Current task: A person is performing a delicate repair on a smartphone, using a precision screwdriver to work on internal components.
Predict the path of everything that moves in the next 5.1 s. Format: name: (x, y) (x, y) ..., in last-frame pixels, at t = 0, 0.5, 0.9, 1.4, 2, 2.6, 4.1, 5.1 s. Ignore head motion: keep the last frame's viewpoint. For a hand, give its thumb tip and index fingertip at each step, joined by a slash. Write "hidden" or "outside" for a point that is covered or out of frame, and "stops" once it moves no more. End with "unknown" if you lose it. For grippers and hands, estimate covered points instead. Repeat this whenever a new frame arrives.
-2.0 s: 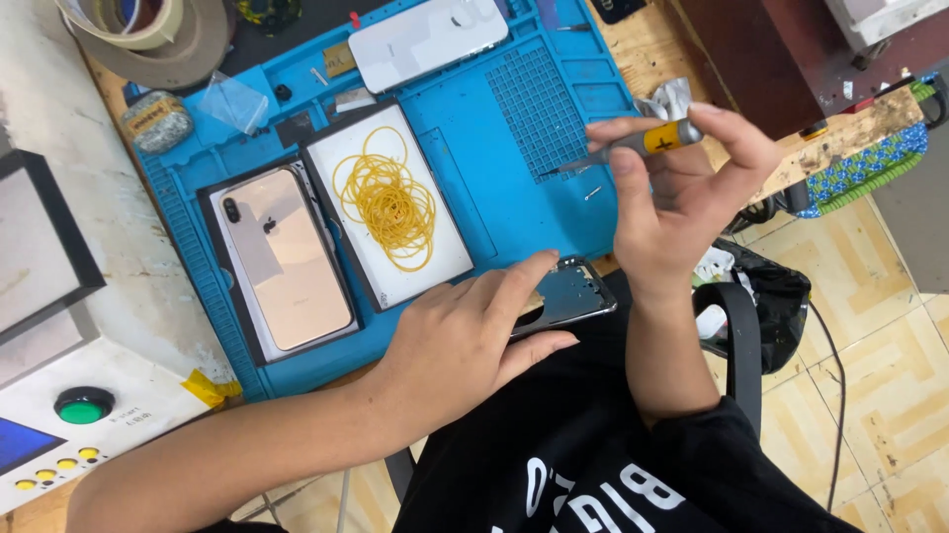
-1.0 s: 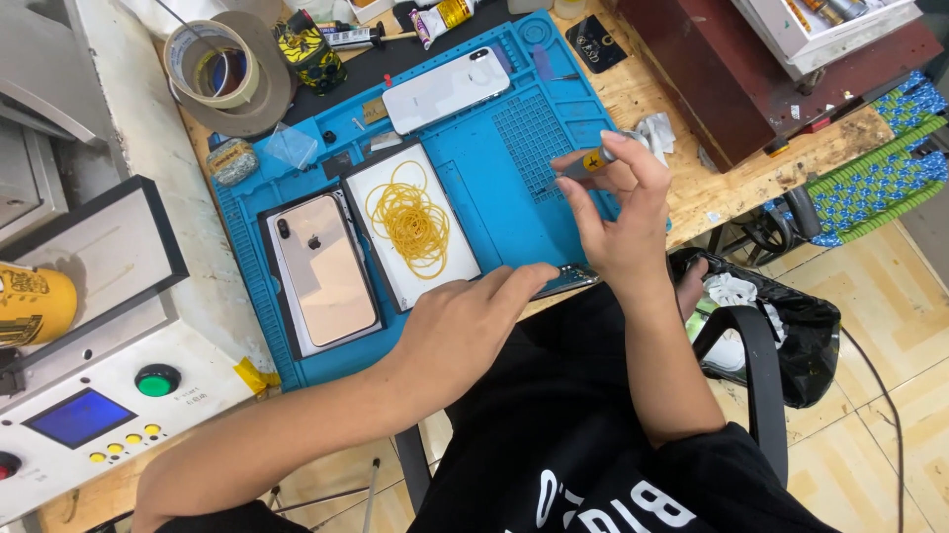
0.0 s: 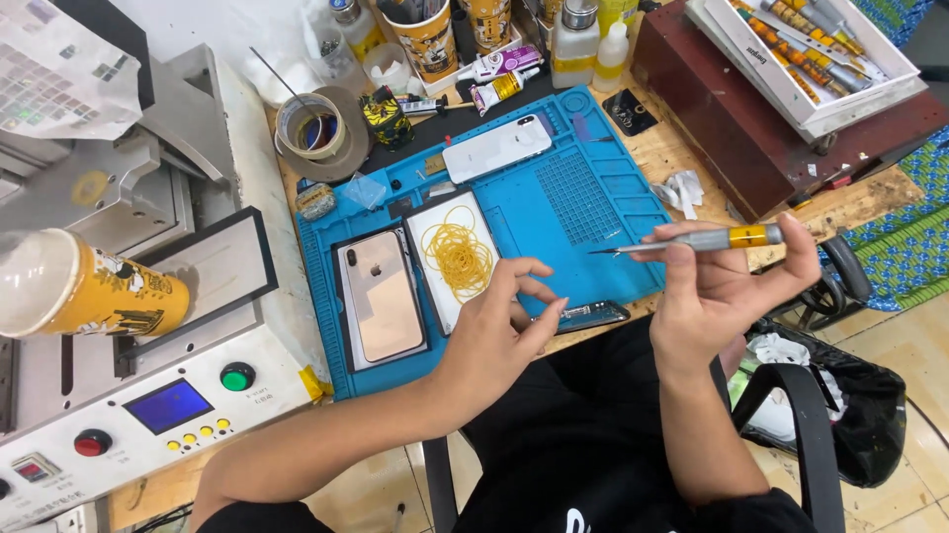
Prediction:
silver and yellow precision screwdriver: (697, 240) (696, 268) (682, 261) stops
bare phone housing frame: (571, 318) (569, 316) (557, 305) stops
left hand: (561, 311)/(546, 277) (567, 316)/(558, 275) (566, 313)/(561, 281) (566, 307)/(566, 289) (564, 305)/(562, 294) (565, 308)/(564, 299) stops
right hand: (684, 234)/(773, 222) (693, 269)/(781, 251) (676, 265)/(756, 238) (667, 267)/(746, 237) (663, 267)/(737, 238) (668, 271)/(746, 242) (672, 271)/(747, 240) (668, 269)/(733, 239)

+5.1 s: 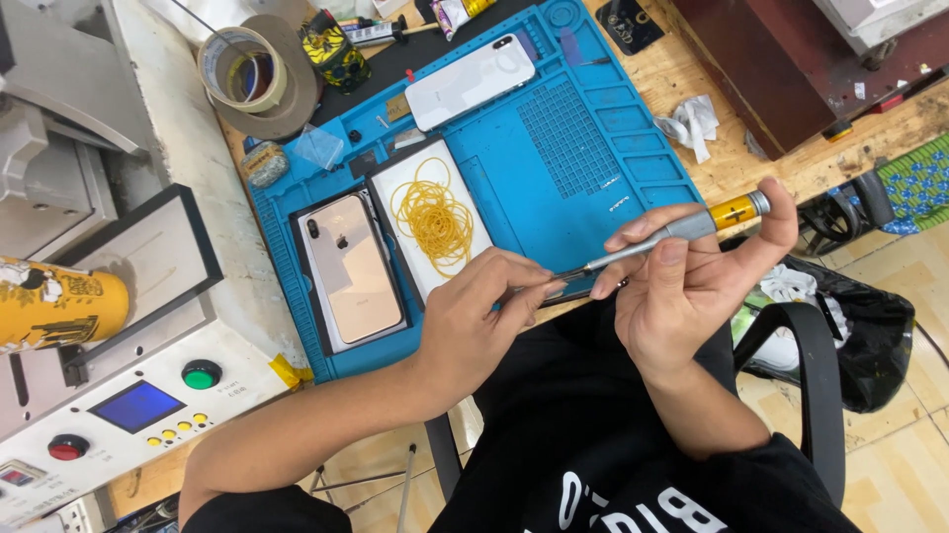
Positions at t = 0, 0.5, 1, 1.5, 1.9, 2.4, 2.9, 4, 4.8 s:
silver and yellow precision screwdriver: (688, 230) (683, 230) (682, 230) (683, 233) (679, 236) (681, 237) (680, 238) (677, 240) (750, 343)
left hand: (550, 290)/(548, 284) (551, 291)/(544, 283) (553, 291)/(545, 283) (550, 290)/(543, 282) (550, 290)/(543, 282) (553, 291)/(542, 284) (553, 289)/(543, 282) (553, 292)/(545, 273) (589, 324)/(554, 249)
right hand: (676, 235)/(761, 193) (674, 229)/(759, 190) (670, 230)/(757, 193) (671, 235)/(760, 198) (668, 236)/(755, 204) (666, 237)/(753, 205) (663, 238)/(750, 206) (665, 241)/(751, 206) (727, 340)/(875, 405)

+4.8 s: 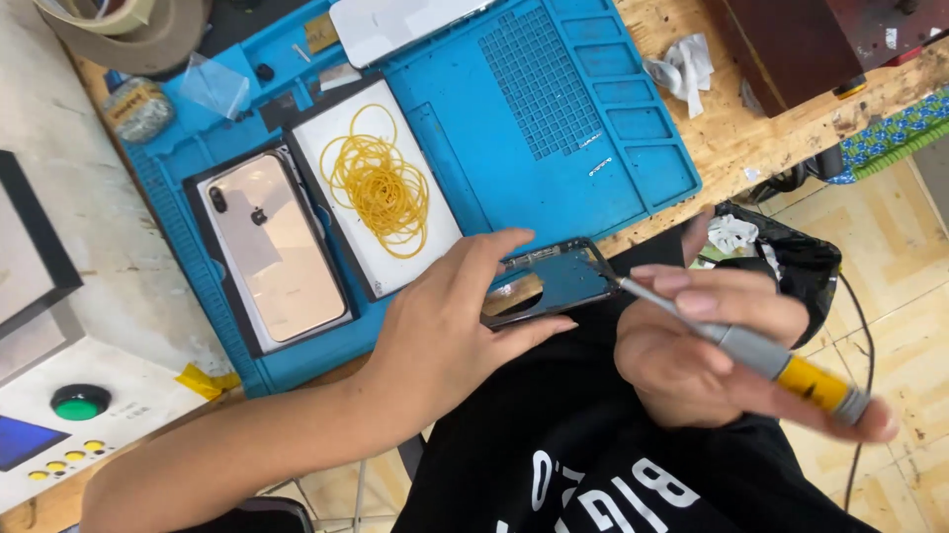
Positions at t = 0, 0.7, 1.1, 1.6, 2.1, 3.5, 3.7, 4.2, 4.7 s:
silver and yellow precision screwdriver: (749, 349) (618, 316) (609, 312) (593, 306) (578, 300) (568, 342) (582, 320) (560, 342) (551, 331)
bare phone housing frame: (526, 286) (508, 278) (497, 283) (493, 286) (492, 286) (489, 315) (492, 315) (503, 307) (497, 304)
left hand: (566, 327)/(526, 238) (543, 309)/(514, 217) (538, 319)/(509, 219) (536, 318)/(505, 222) (536, 317)/(504, 221) (539, 341)/(502, 235) (537, 341)/(506, 238) (525, 340)/(513, 241) (530, 329)/(507, 236)
right hand: (725, 347)/(886, 425) (586, 318)/(596, 282) (571, 320)/(582, 280) (560, 312)/(579, 277) (553, 304)/(625, 335) (572, 360)/(627, 378) (565, 323)/(563, 293) (559, 366)/(610, 391) (542, 335)/(589, 381)

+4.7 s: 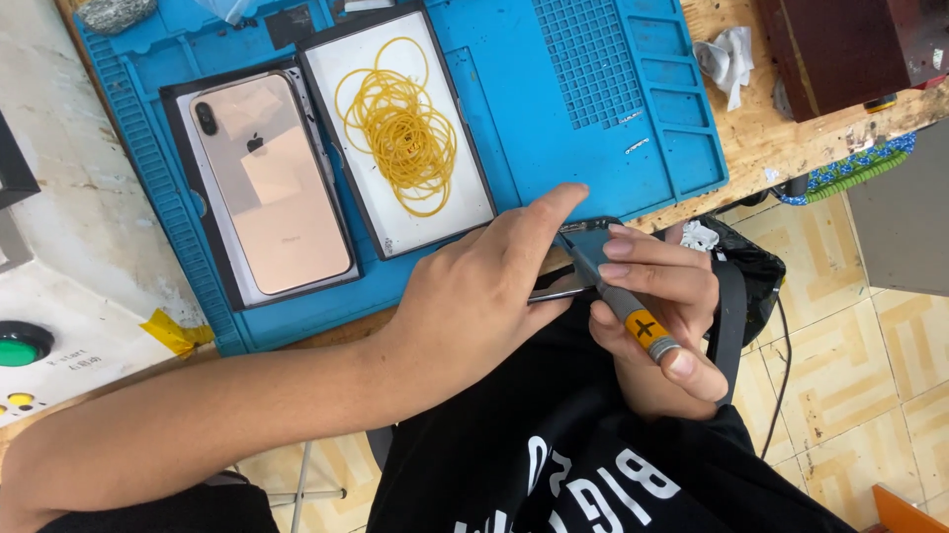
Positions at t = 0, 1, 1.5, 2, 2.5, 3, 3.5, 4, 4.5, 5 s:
silver and yellow precision screwdriver: (620, 302) (620, 289) (608, 294) (636, 327) (644, 343) (653, 331) (643, 339) (639, 339) (634, 341) (649, 333)
bare phone housing frame: (546, 271) (553, 260) (552, 263) (556, 276) (586, 307) (588, 309) (590, 305) (586, 302) stops
left hand: (569, 302)/(578, 197) (578, 283)/(576, 189) (573, 291)/(576, 193) (574, 306)/(586, 201) (586, 337)/(612, 223) (588, 338)/(612, 240) (588, 335)/(609, 240) (585, 337)/(607, 237) (589, 334)/(614, 238) (587, 335)/(606, 239)
right hand: (601, 306)/(672, 355) (602, 326)/(676, 336) (579, 291)/(648, 342) (632, 343)/(683, 373) (611, 341)/(671, 388) (608, 330)/(689, 368) (606, 336)/(672, 378) (608, 335)/(662, 381) (597, 331)/(643, 381) (615, 358)/(680, 363)

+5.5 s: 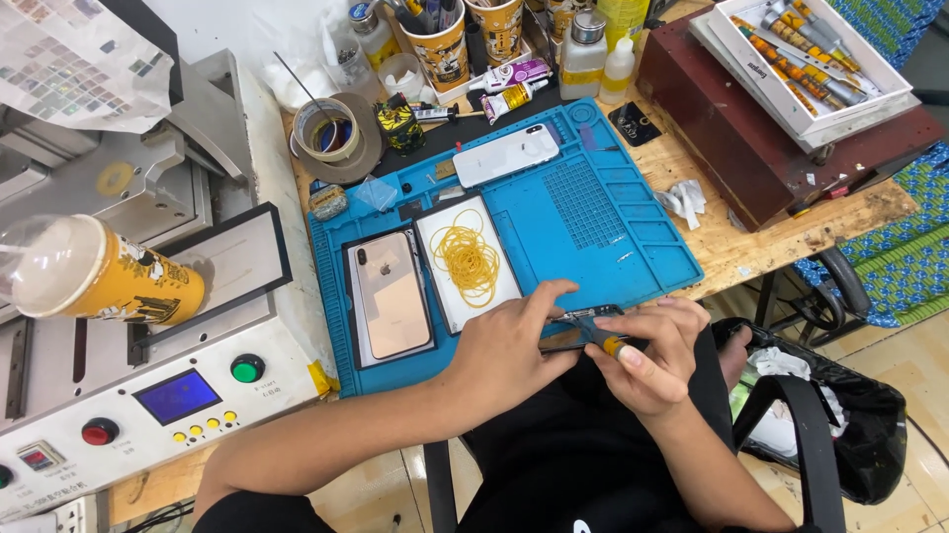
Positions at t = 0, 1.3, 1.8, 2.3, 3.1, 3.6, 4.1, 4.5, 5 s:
silver and yellow precision screwdriver: (601, 338) (590, 346) (594, 344) (770, 308) (648, 314) (645, 314) (634, 358) (671, 332) (715, 302)
bare phone housing frame: (564, 333) (561, 331) (556, 335) (578, 307) (590, 341) (591, 354) (548, 340) (625, 325) (636, 333)
left hand: (571, 355)/(569, 288) (574, 358)/(568, 291) (568, 357)/(565, 291) (560, 339)/(591, 298) (565, 371)/(621, 332) (591, 406)/(629, 328) (583, 346)/(527, 243) (581, 342)/(555, 262) (599, 350)/(619, 338)
right hand: (586, 349)/(619, 355) (571, 358)/(587, 371) (575, 346)/(601, 368) (757, 337)/(764, 335) (632, 365)/(610, 357) (633, 351)/(627, 369) (577, 435)/(588, 347) (699, 365)/(675, 399) (725, 325)/(686, 355)

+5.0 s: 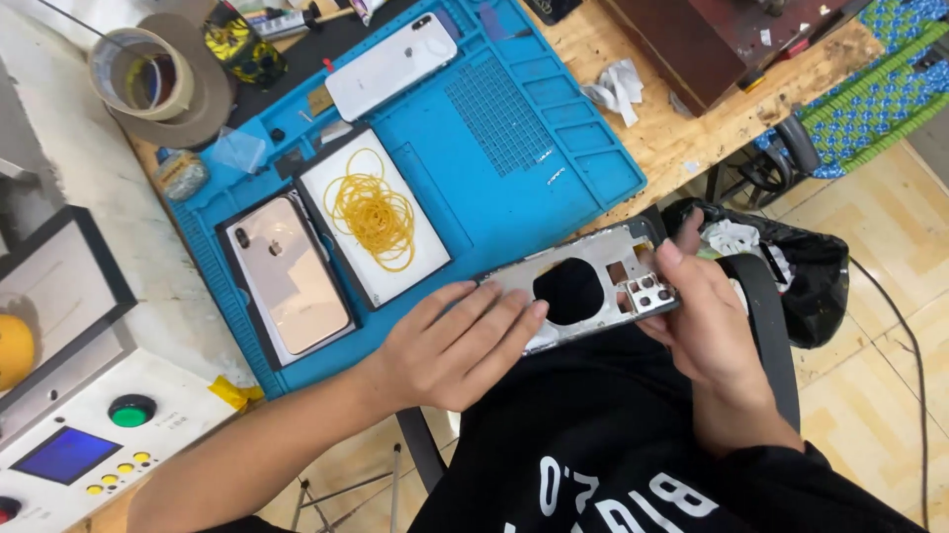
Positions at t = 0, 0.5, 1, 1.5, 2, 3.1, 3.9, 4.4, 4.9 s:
silver and yellow precision screwdriver: (658, 238) (706, 189) (595, 148) (611, 140) (599, 140) (590, 140) (607, 197) (546, 239) (560, 270)
bare phone housing frame: (572, 287) (547, 255) (537, 248) (533, 245) (517, 259) (502, 272) (501, 262) (494, 271) (483, 280)
tiny silver metal bracket: (555, 176) (555, 176) (555, 176) (555, 176) (555, 176) (555, 170) (568, 221) (527, 247) (520, 250)
left hand: (525, 333)/(548, 312) (513, 290)/(517, 272) (503, 284)/(513, 260) (498, 276)/(500, 266) (482, 279)/(490, 279) (467, 286)/(468, 293) (473, 288)/(482, 283) (469, 292)/(478, 288) (458, 298)/(467, 297)
right hand: (672, 251)/(633, 291) (681, 169)/(742, 86) (563, 168)/(559, 149) (574, 158)/(573, 147) (567, 154)/(564, 145) (559, 169)/(554, 153) (574, 219)/(576, 208) (540, 243)/(531, 226) (526, 237)/(517, 244)

